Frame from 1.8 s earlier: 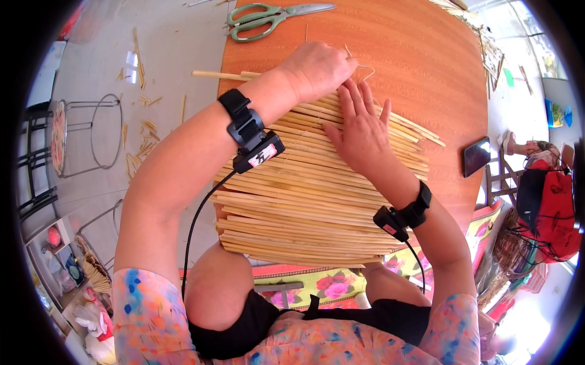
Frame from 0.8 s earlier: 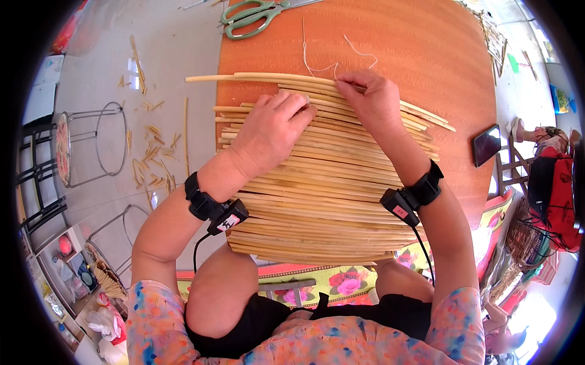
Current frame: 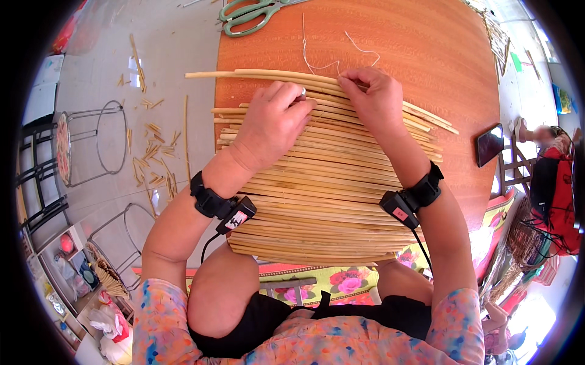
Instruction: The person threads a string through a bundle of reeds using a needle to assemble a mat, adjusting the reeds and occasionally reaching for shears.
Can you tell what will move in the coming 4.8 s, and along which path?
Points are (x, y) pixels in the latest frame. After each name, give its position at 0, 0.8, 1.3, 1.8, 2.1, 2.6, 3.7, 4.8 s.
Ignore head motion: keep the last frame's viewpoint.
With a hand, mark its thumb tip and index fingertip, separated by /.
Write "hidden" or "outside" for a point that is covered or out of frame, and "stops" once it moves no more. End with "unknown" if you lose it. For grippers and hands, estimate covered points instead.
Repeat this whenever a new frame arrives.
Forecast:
white string with needle: (312, 67) (313, 67) (314, 68) (305, 54) (332, 63) (316, 68) (302, 28) (326, 47)
left hand: (305, 120)/(311, 107) (299, 99)/(305, 90) (313, 107)/(307, 90) (304, 106)/(304, 86) (310, 83)/(319, 66) (305, 95)/(309, 88) (340, 66)/(341, 62) (307, 168)/(326, 105)
right hand: (342, 78)/(344, 76) (346, 77)/(348, 74) (341, 83)/(343, 81) (345, 79)/(346, 80) (347, 74)/(350, 73) (356, 74)/(357, 69) (319, 121)/(348, 77) (343, 156)/(350, 106)

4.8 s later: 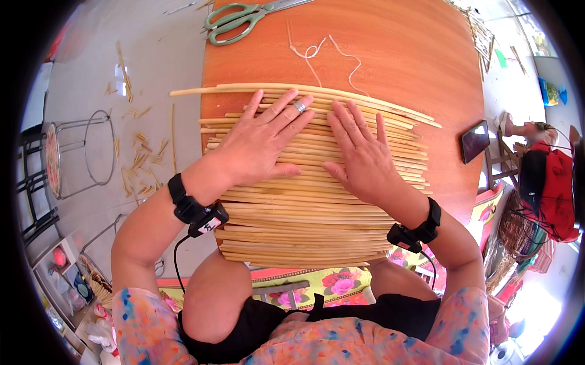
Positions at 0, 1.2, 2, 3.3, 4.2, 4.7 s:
stitched reed mat: (313, 175) (317, 177) (314, 175) (319, 177) (326, 176) (327, 176)
white string with needle: (310, 53) (310, 53) (290, 32) (309, 56) stops
white string without needle: (357, 60) (357, 60) (357, 60) (357, 60) (357, 89) (362, 90)
left hand: (294, 173)/(310, 110) (297, 162)/(304, 96) (316, 71)/(311, 68) (320, 145)/(341, 93) (348, 81)/(348, 77) (359, 83)/(360, 78)
right hand: (329, 160)/(334, 111) (346, 164)/(361, 118) (317, 128)/(324, 81) unknown

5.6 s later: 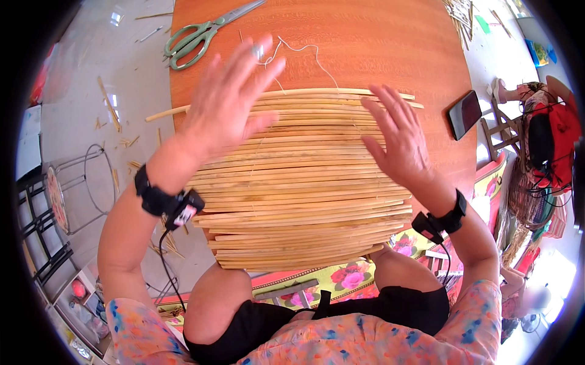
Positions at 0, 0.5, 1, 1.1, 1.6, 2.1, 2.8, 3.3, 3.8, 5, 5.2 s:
stitched reed mat: (302, 178) (301, 183) (286, 188) (286, 187) (280, 184) (284, 179) (279, 185) (308, 180) (320, 163) (337, 176) (340, 169)
white string with needle: (271, 60) (271, 60) (271, 60) (271, 60) (271, 60) (265, 62) (258, 75) stops
left hand: (277, 114)/(285, 62) (284, 174)/(291, 114) (234, 119)/(237, 110) (235, 120)/(238, 113) (246, 127)/(244, 120) (252, 131)/(251, 125) (227, 115)/(228, 99) (242, 130)/(260, 108) (230, 143)/(240, 120) (297, 245)/(324, 209) (306, 250)/(333, 208)
right hand: (367, 134)/(366, 98) (346, 167)/(353, 119) (331, 150)/(325, 122) (317, 145)/(310, 121) (299, 115)/(298, 99) (290, 88)/(295, 81) (307, 194)/(294, 164) (310, 237)/(291, 203) (358, 199)/(333, 172) (363, 211)/(359, 172) (354, 211)/(360, 162)

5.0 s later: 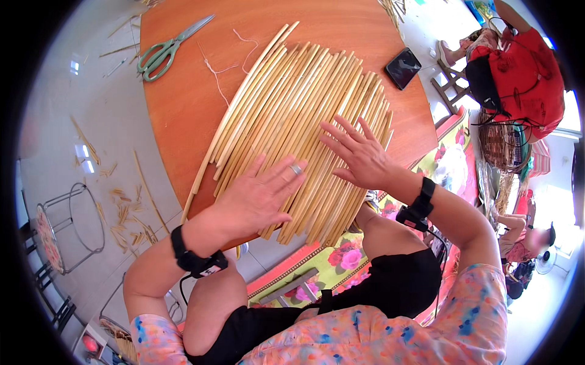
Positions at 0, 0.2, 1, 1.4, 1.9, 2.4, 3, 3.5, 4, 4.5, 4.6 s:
left hand: (281, 217)/(297, 173) (292, 223)/(306, 175) (299, 194)/(316, 145) (307, 210)/(322, 163) (302, 207)/(320, 164) (294, 224)/(312, 184) (300, 221)/(316, 173) (313, 173)/(324, 125) (198, 155)/(192, 123) (228, 137)/(219, 122) (227, 136)/(220, 119)
right hand: (335, 174)/(321, 137) (327, 176)/(320, 130) (325, 107)/(337, 71) (324, 107)/(337, 72) (317, 110)/(330, 77) (312, 125)/(332, 80) (338, 104)/(348, 74) (332, 113)/(338, 81) (314, 131)/(307, 101) (270, 183)/(249, 160) (272, 184)/(251, 161)

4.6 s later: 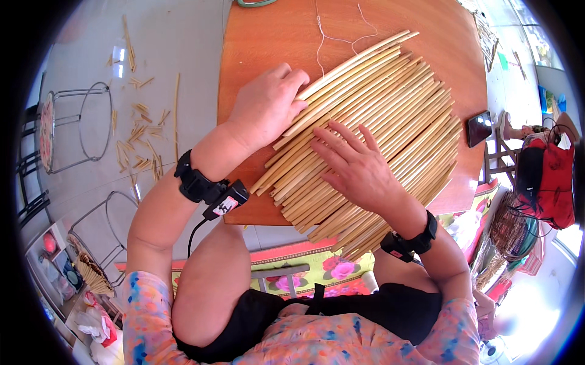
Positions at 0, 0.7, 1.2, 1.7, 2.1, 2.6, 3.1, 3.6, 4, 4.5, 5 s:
left hand: (303, 105)/(304, 83) (308, 122)/(305, 97) (310, 115)/(308, 95) (307, 114)/(308, 100) (308, 114)/(312, 96) (306, 114)/(324, 82) (310, 116)/(313, 102) (305, 110)/(312, 101) (304, 109)/(311, 96) stops
right hand: (325, 176)/(315, 143) (325, 167)/(320, 131) (322, 171)/(318, 128) (324, 167)/(316, 125) (319, 173)/(315, 127) (322, 169)/(318, 122) (322, 167)/(320, 125) (322, 165)/(316, 122) (321, 165)/(316, 123) (321, 164)/(317, 124) (319, 165)/(322, 131)

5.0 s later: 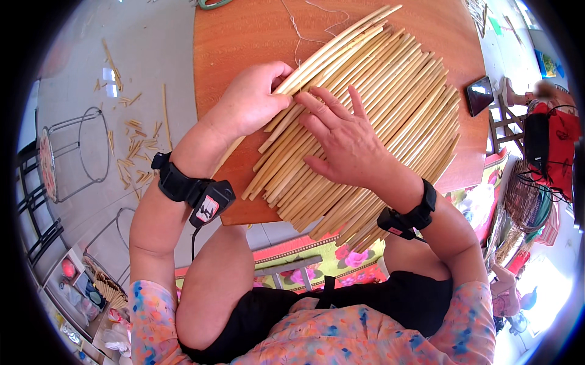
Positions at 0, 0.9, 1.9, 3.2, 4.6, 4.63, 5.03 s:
left hand: (286, 96)/(295, 86) (280, 93)/(279, 85) (282, 83)/(283, 80) (283, 47)/(278, 53) (296, 170)/(310, 106) (296, 172)/(311, 110) (267, 75)/(287, 56)
right hand: (309, 156)/(307, 120) (310, 158)/(307, 124) (302, 138)/(295, 96) (297, 128)/(297, 81) (319, 134)/(323, 80) (318, 134)/(323, 80) unknown

